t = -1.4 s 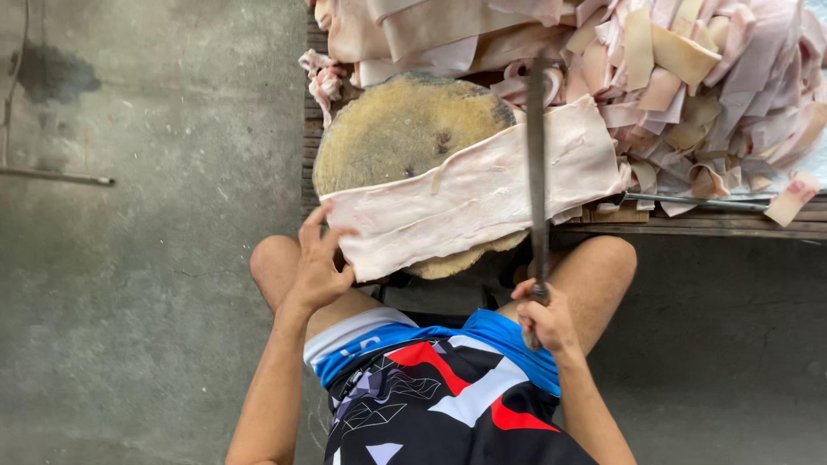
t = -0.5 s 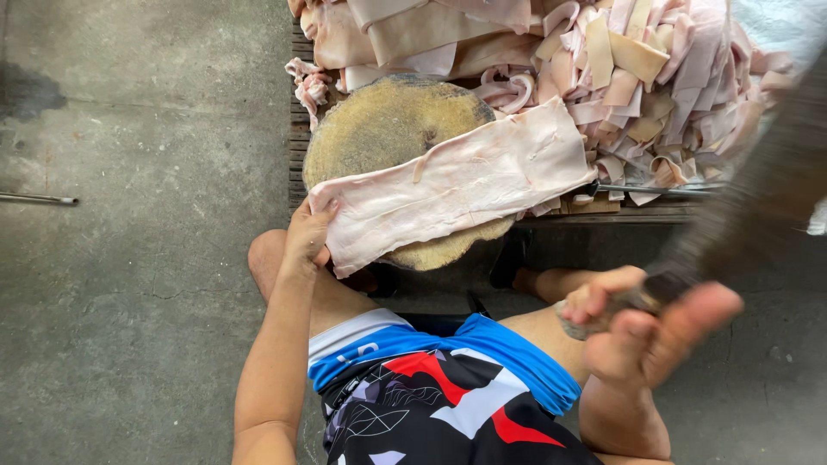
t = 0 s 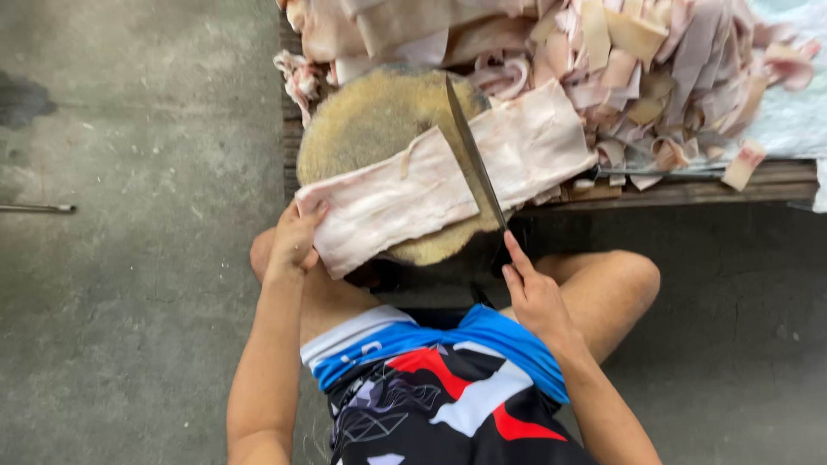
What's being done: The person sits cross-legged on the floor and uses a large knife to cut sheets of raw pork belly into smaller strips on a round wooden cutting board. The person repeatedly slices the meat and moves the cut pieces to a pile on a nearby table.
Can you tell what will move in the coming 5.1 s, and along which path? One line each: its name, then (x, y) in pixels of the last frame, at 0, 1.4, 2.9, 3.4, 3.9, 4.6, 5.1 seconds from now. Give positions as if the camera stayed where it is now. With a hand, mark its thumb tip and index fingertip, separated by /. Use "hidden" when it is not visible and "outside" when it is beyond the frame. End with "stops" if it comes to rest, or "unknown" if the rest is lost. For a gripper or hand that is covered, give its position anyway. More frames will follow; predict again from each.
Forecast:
large machete-style knife: (479, 168) (482, 166) (458, 172) (443, 184) (436, 190) (436, 170) (506, 152)
long sheet of raw pork skin: (388, 203) (384, 212) (387, 212) (363, 206) (385, 200) (411, 203) (398, 203)
left hand: (329, 205)/(327, 189) (331, 215)/(329, 194) (345, 206)/(346, 188) (319, 185)/(352, 175) (364, 171)/(397, 166) (395, 196)/(427, 190) (360, 190)/(355, 173)
right hand: (508, 270)/(512, 234) (491, 265)/(501, 231) (494, 277)/(496, 242) (493, 283)/(491, 247) (474, 288)/(472, 255) (471, 268)/(471, 233) (517, 262)/(528, 224)

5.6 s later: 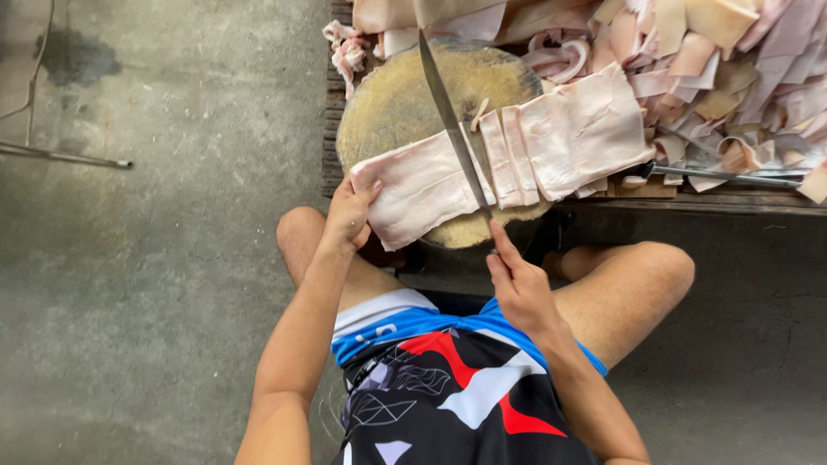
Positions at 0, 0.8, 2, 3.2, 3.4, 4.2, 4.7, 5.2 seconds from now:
large machete-style knife: (457, 139) (517, 126) (517, 146) (465, 157) (497, 139) (498, 128) (420, 158) (623, 145)
long sheet of raw pork skin: (417, 187) (429, 185) (416, 169) (416, 181) (429, 182) (414, 176) (414, 176) hidden
bunch of cut pork strips: (509, 158) (509, 158) (532, 156) (521, 151) (519, 157) (481, 150) (481, 150) (541, 167)
left hand: (381, 180)/(377, 162) (399, 177)/(397, 160) (391, 189)/(388, 180) (404, 209)/(400, 195) (416, 204)/(417, 201) (410, 195)/(413, 198) (395, 191)/(395, 184) (530, 153)/(556, 136)
right hand: (491, 262)/(498, 220) (524, 256)/(536, 219) (526, 244)/(540, 209) (500, 261)/(507, 226) (513, 261)/(522, 220) (527, 283)/(541, 237) (471, 266)/(467, 234) (586, 268)/(611, 227)

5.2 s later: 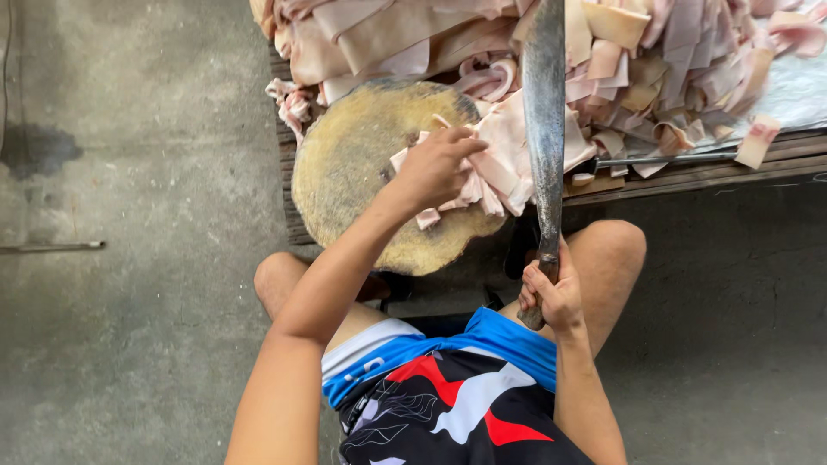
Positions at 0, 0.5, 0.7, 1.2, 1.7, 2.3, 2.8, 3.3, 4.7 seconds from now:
large machete-style knife: (547, 149) (574, 152) (591, 146) (438, 225) (497, 128) (471, 152) (432, 154) (617, 148) (454, 147)
rectangular half sheet of pork skin: (519, 145) (531, 139) (540, 137) (356, 67) (371, 189) (423, 184) (395, 195) stops
bunch of cut pork strips: (463, 183) (440, 164) (440, 164) (454, 163) (513, 123) stops
left hand: (463, 167)/(484, 147) (504, 119)/(497, 113) (522, 118)/(515, 111) (311, 91)/(324, 42) (331, 194)/(346, 158) (390, 199)/(366, 192) (343, 198)/(342, 176) (336, 204)/(334, 183) (349, 196)/(347, 180)
right hand: (531, 272)/(550, 228) (539, 246)/(556, 213) (547, 242)/(564, 209) (476, 288)/(476, 250) (528, 214)/(531, 180) (498, 259)/(502, 223) (473, 265)/(473, 232) (532, 297)/(550, 259) (470, 283)/(473, 252)

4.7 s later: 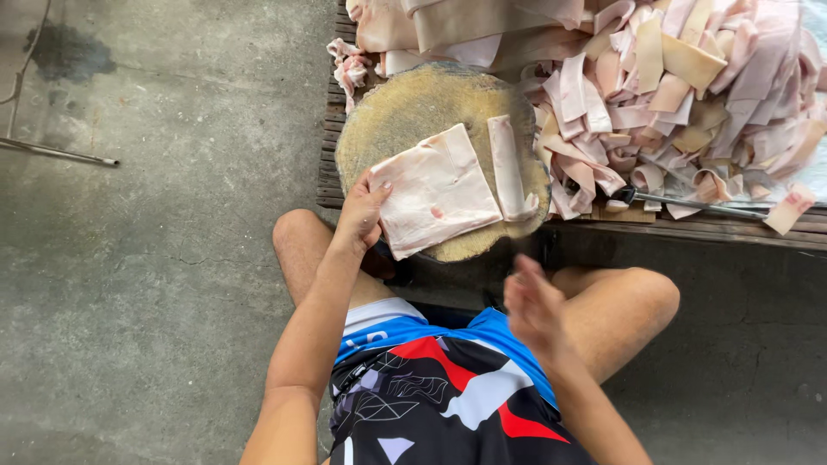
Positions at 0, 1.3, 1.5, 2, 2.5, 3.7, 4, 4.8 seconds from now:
large machete-style knife: (519, 149) (464, 167) (457, 169) (427, 184) (558, 144) (472, 152) (517, 174) (707, 200)
rectangular half sheet of pork skin: (433, 191) (436, 191) (429, 195) (427, 192) (415, 191) (462, 188) (436, 154) hidden
handful of cut pork strips: (509, 168) (509, 168) (509, 168) (509, 168) (509, 168) (509, 168) (509, 168) (588, 160)
left hand: (391, 183)/(392, 167) (394, 177)/(395, 173) (396, 177)/(396, 175) (387, 175)/(388, 176) (359, 181)/(363, 183) (470, 176)/(457, 171) (458, 174)/(461, 162) (511, 221)/(586, 170)
right hand: (509, 283)/(520, 253) (498, 278)/(503, 250) (489, 269)/(490, 238) (472, 282)/(471, 253) (532, 308)/(550, 274) (507, 260)/(509, 223) (537, 278)/(544, 236) (666, 285)/(658, 286)

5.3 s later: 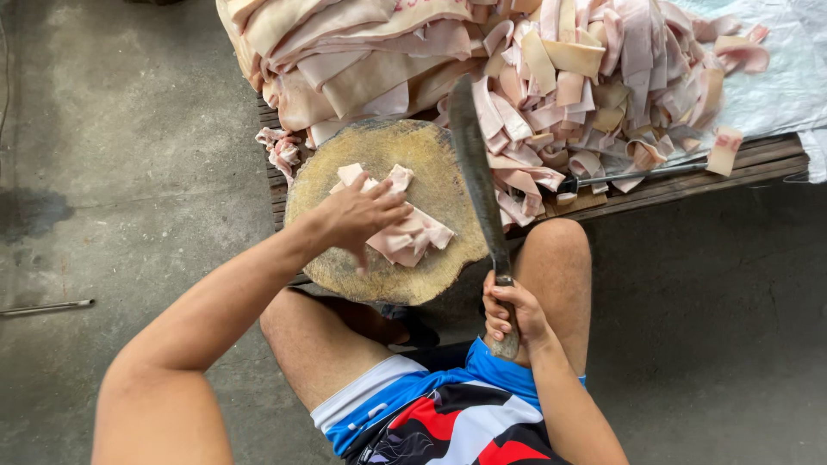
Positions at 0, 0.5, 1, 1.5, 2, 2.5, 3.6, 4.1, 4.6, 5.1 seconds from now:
large machete-style knife: (483, 200) (472, 215) (477, 222) (501, 200) (478, 206) (477, 199) (556, 202) (610, 162) (434, 196) (420, 177)
handful of cut pork strips: (401, 226) (404, 225) (431, 163) hidden hidden hidden hidden hidden hidden hidden
long pork skin sheet with red stamp: hidden hidden outside outside outside outside (493, 47) (454, 132) (373, 198) (371, 198)
left hand: (358, 275)/(409, 207) (390, 234)/(400, 214) (425, 188)/(419, 167) (433, 129)/(436, 125) (299, 0)/outside outside outside (327, 77)/(347, 45) (305, 252)/(301, 229) (299, 244)/(300, 227)
right hand: (498, 289)/(491, 292) (482, 279)/(480, 288) (490, 284)/(496, 298) (511, 283)/(514, 298) (495, 271)/(502, 282) (496, 267)/(505, 279) (543, 288)/(544, 300) (587, 279)/(583, 282) (460, 287)/(460, 284) (456, 279)/(468, 234)

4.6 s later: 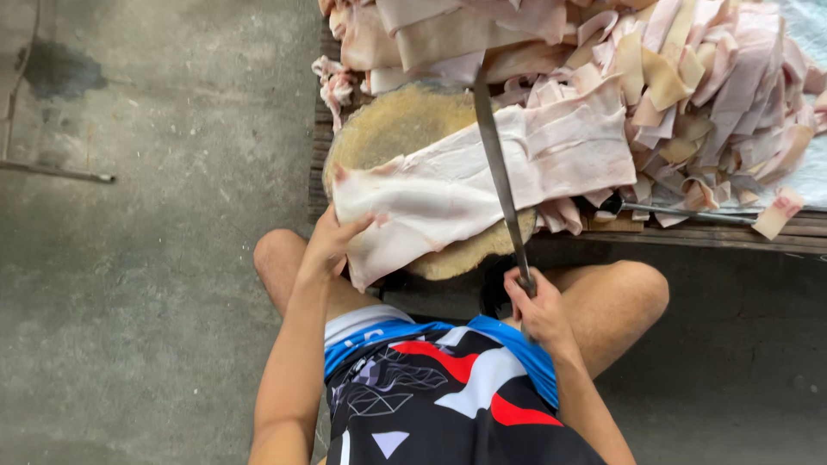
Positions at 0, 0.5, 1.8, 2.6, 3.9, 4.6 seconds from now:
large machete-style knife: (503, 187) (502, 165) (479, 175) (485, 178) (454, 165) (466, 176)
long pork skin sheet with red stamp: (478, 174) (467, 174) (460, 175) (432, 185) (402, 199) (398, 204)
left hand: (368, 213)/(365, 190) (358, 204)/(361, 188) (334, 206)/(339, 194) (334, 204)/(338, 187) (340, 210)/(346, 197) (343, 212)/(344, 194)
right hand: (509, 281)/(508, 279) (513, 273)/(537, 232) (505, 266)/(510, 233) (515, 276)/(517, 240) (483, 270)/(482, 240) (486, 279)/(491, 247)

